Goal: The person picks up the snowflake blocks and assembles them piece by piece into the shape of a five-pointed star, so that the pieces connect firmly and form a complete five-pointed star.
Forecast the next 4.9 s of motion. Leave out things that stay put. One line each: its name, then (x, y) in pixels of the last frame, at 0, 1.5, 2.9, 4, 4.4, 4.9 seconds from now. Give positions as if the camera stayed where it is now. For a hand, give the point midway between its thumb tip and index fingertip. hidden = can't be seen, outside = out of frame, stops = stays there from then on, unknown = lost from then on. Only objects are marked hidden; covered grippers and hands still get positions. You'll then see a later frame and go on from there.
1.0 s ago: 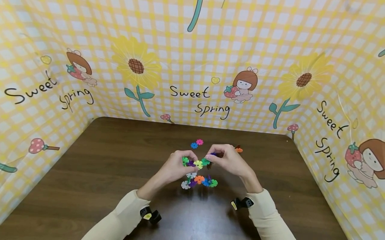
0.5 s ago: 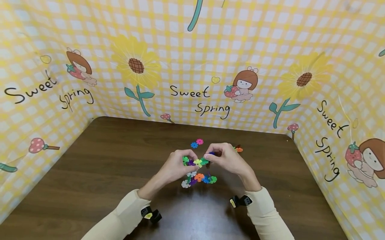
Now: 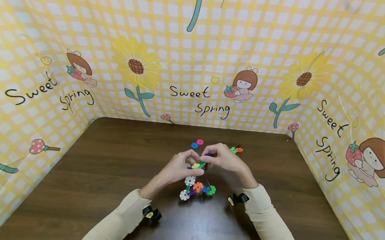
green, yellow and dark blue snowflake block chain: (196, 166) (184, 179) (187, 167) (191, 163) (195, 165) (196, 167)
light blue snowflake block: (194, 145) (195, 147) (200, 156) stops
left hand: (195, 165) (186, 169) (188, 158) (184, 153) stops
right hand: (195, 159) (186, 147) (193, 158) (194, 158) stops

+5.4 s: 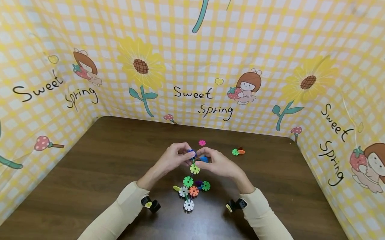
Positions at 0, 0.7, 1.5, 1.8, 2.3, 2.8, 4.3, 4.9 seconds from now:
white, orange and green snowflake block assembly: (193, 192) (193, 192) (192, 192) (193, 190) (194, 185) (195, 181) (176, 179) (179, 180)
green, yellow and dark blue snowflake block chain: (195, 169) (195, 165) (201, 163) (202, 162) (203, 160) (203, 157) (207, 162) (204, 175)
light blue snowflake block: (204, 159) (202, 161) (211, 158) (212, 157) (213, 156) (214, 154) (216, 167) (205, 186)
left hand: (188, 154) (180, 154) (171, 189) (173, 180) (179, 173) (181, 168) (180, 164) (181, 164)
right hand: (189, 158) (184, 164) (193, 160) (194, 159) (195, 157) (197, 156) (200, 155) (192, 165)

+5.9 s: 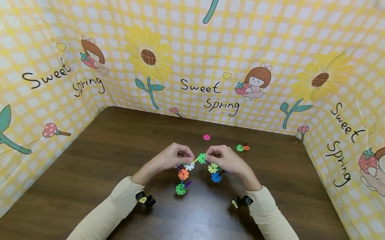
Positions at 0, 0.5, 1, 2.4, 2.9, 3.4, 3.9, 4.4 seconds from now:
light blue snowflake block: (216, 178) (222, 179) (223, 181) (220, 179) (215, 178) stops

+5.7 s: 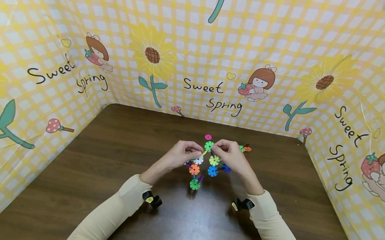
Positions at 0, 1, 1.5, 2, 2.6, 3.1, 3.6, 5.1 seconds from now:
green, yellow and dark blue snowflake block chain: (214, 161) (210, 161) (210, 162) (210, 163) (210, 164) (210, 163) (210, 165) (210, 167)
light blue snowflake block: (212, 171) (206, 171) (206, 172) (205, 173) (207, 174) (207, 174) (207, 175) (205, 178)
left hand: (195, 153) (194, 150) (193, 151) (191, 151) (196, 154) (196, 157) (195, 159) (195, 163)
right hand: (205, 148) (203, 150) (204, 151) (204, 153) (204, 152) (204, 152) (204, 154) (205, 157)

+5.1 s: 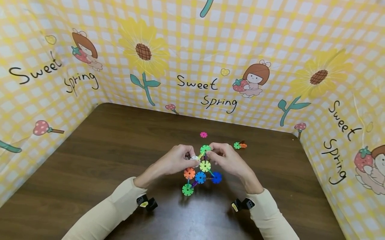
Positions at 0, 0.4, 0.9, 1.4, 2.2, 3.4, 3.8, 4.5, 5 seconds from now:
white, orange and green snowflake block assembly: (189, 174) (188, 174) (188, 172) (190, 173) (192, 174) (204, 182) (203, 171) (205, 167) (207, 173)
green, yellow and dark blue snowflake block chain: (205, 166) (204, 167) (206, 165) (207, 168) (209, 168) (214, 165) (207, 155) (201, 151) (193, 167)
light blue snowflake block: (200, 177) (199, 178) (202, 177) (203, 178) (205, 179) (216, 175) (212, 164) (210, 156) (205, 162)
left hand: (190, 162) (190, 159) (192, 159) (194, 162) (196, 162) (203, 164) (197, 154) (192, 153) (198, 155)
right hand: (201, 156) (200, 154) (202, 154) (205, 156) (206, 157) (204, 154) (213, 145) (199, 163) (199, 165)

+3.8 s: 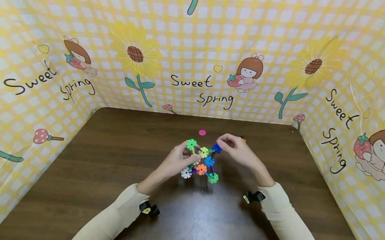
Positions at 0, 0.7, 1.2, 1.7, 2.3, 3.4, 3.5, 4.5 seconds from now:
white, orange and green snowflake block assembly: (201, 169) (202, 165) (205, 171) (205, 171) (197, 168) (195, 175) (195, 175) (193, 179)
green, yellow and dark blue snowflake block chain: (204, 153) (198, 149) (191, 165) (189, 164) (181, 164) (179, 168) stops
light blue snowflake block: (209, 161) (207, 154) (202, 160) (199, 156) (191, 155) (189, 160) (188, 161) (188, 163)
pink snowflake block: (202, 133) (202, 133) (202, 133) (202, 133) (202, 133) (201, 135) (201, 135) (205, 141)
left hand: (194, 152) (189, 152) (195, 154) (191, 154) (183, 153) (178, 154) stops
right hand: (210, 142) (197, 161) (197, 164) (199, 163) (196, 139) (194, 135) (194, 136) (198, 143)

